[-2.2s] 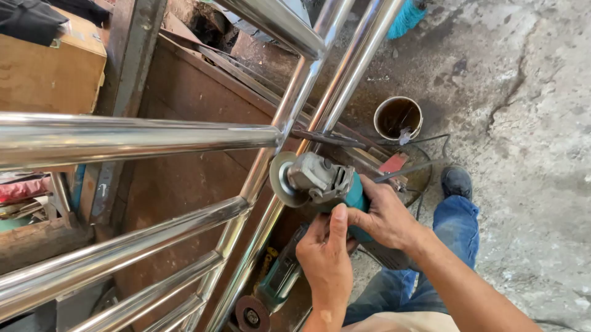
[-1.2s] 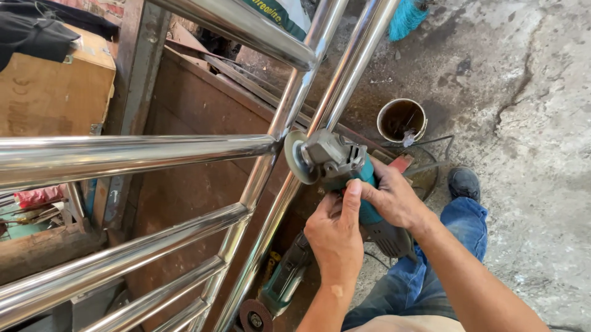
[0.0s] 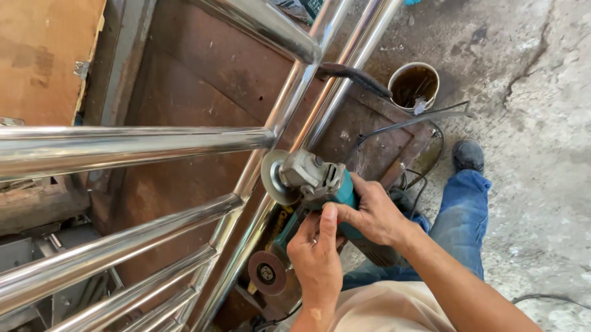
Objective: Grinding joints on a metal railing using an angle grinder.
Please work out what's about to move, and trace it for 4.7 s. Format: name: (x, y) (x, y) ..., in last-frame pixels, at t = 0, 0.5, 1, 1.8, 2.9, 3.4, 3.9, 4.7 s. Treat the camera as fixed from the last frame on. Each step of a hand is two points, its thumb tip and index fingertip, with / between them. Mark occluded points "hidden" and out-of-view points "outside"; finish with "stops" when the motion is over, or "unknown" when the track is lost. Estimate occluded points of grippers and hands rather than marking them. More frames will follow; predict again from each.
teal and grey angle grinder with red switch: (338, 194) (347, 187) (347, 190) (334, 201) (335, 201) (327, 202) (323, 205) (328, 209)
left hand: (329, 212)/(339, 213) (342, 200)/(347, 201) (342, 197)/(344, 197) (323, 218)/(335, 219) (324, 220)/(335, 217) (311, 228)/(325, 213) (306, 230)/(317, 216) (330, 223)/(311, 209)
right hand: (331, 209)/(335, 188) (339, 196)/(340, 177) (340, 191)/(338, 174) (325, 214)/(328, 192) (327, 212)/(328, 188) (315, 221)/(324, 192) (314, 220)/(323, 192) (335, 178)/(326, 197)

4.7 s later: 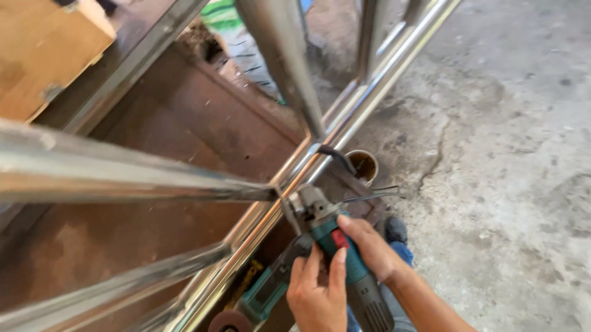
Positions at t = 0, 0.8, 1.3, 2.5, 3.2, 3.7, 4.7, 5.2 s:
teal and grey angle grinder with red switch: (338, 245) (394, 208) (381, 192) (374, 196) (369, 202) (377, 193) (371, 194) (387, 176)
left hand: (345, 255)/(325, 244) (397, 208)/(381, 206) (380, 193)/(381, 204) (383, 198)/(376, 203) (378, 205)/(368, 213) (389, 195)/(376, 198) (379, 200)/(370, 207) (394, 180)/(370, 165)
right hand: (344, 220)/(332, 238) (384, 215)/(389, 190) (373, 203)/(371, 188) (371, 206)/(360, 186) (366, 213)/(353, 188) (374, 201)/(362, 188) (371, 204)/(356, 183) (407, 158)/(388, 168)

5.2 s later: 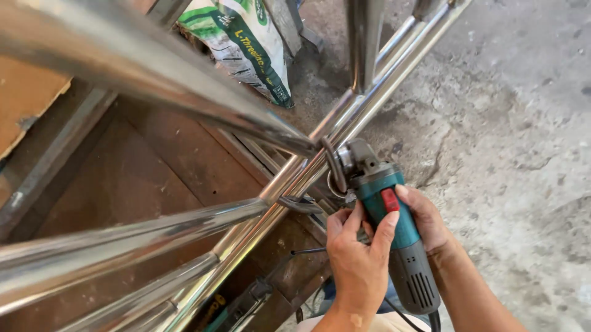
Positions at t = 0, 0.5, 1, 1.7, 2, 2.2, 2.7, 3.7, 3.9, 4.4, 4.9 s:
teal and grey angle grinder with red switch: (385, 210) (379, 209) (378, 216) (378, 221) (377, 223) (376, 224) (380, 225) (369, 206) stops
left hand: (395, 220)/(371, 201) (382, 223)/(359, 201) (384, 229)/(359, 206) (389, 235)/(366, 218) (390, 235)/(365, 212) (389, 237)/(361, 213) (391, 238)/(366, 216) (356, 210)/(372, 214) (359, 209)/(374, 219) (362, 214)/(380, 225) (363, 217)/(376, 213)
right hand: (405, 191)/(384, 197) (396, 187)/(371, 188) (396, 195)/(359, 193) (401, 206)/(367, 198) (399, 206)/(367, 198) (397, 207)/(364, 198) (403, 210)/(377, 202) (370, 233)/(371, 193) (374, 234)/(365, 190) (373, 235)/(361, 190) (377, 227)/(363, 188)

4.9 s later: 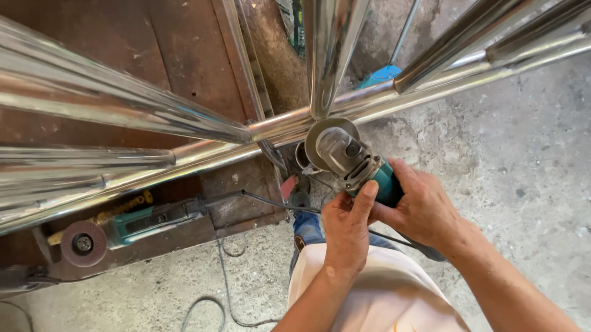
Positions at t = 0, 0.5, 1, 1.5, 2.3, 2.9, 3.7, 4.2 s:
teal and grey angle grinder with red switch: (379, 181) (373, 182) (368, 182) (370, 181) (374, 178) (370, 172) (365, 177) (368, 189)
left hand: (369, 189)/(375, 192) (363, 191)/(367, 191) (366, 187)/(367, 195) (374, 181)/(371, 190) (378, 177)/(373, 185) (374, 173)/(368, 183) (365, 178)/(360, 188) (365, 192)/(366, 199)
right hand: (369, 205)/(380, 165) (362, 209)/(373, 165) (360, 205)/(369, 176) (356, 199)/(366, 182) (358, 196)/(366, 176) (354, 192)/(369, 176) (346, 196)/(360, 180) (353, 210)/(369, 179)

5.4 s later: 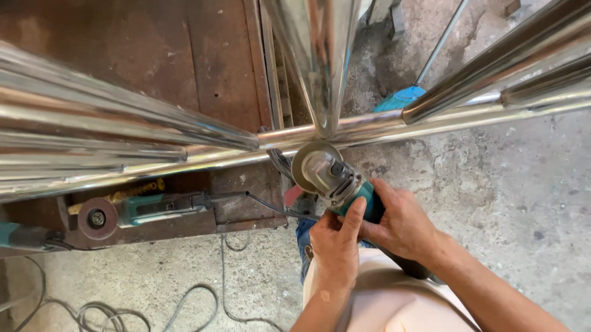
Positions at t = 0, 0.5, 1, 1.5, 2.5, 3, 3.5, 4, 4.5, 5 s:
teal and grey angle grinder with red switch: (359, 200) (363, 199) (367, 197) (353, 207) (345, 204) (345, 205) (350, 201) (348, 200) (341, 201) (342, 201)
left hand: (359, 206)/(360, 207) (364, 203)/(362, 214) (371, 201)/(361, 209) (346, 214)/(352, 216) (341, 216)/(347, 222) (339, 215)/(350, 221) (344, 213)/(351, 216) (340, 212)/(350, 217) (327, 215)/(350, 210) (326, 216)/(351, 215)
right hand: (351, 221)/(361, 193) (354, 219)/(364, 188) (350, 211)/(368, 197) (339, 229)/(357, 199) (341, 230)/(348, 192) (345, 228)/(351, 191) (348, 228)/(356, 185) (346, 231)/(355, 184) (343, 236)/(353, 187) (341, 237)/(356, 192)

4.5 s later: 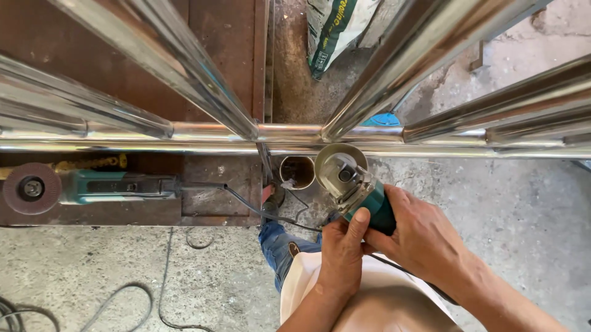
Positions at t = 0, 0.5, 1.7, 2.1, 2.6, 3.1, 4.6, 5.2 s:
teal and grey angle grinder with red switch: (372, 203) (376, 203) (381, 210) (386, 208) (395, 211) (394, 214) (342, 193) (320, 192)
left hand: (362, 213)/(376, 213) (364, 213)/(379, 217) (367, 217)/(386, 222) (371, 214)/(388, 221) (381, 214)/(400, 225) (379, 218)/(397, 230) (330, 205)/(352, 212) (305, 202)/(328, 196)
right hand: (369, 237)/(384, 191) (369, 238)/(388, 196) (372, 241)/(393, 211) (378, 240)/(398, 207) (391, 241)/(409, 215) (390, 244)/(407, 218) (346, 228)/(354, 179) (322, 226)/(332, 183)

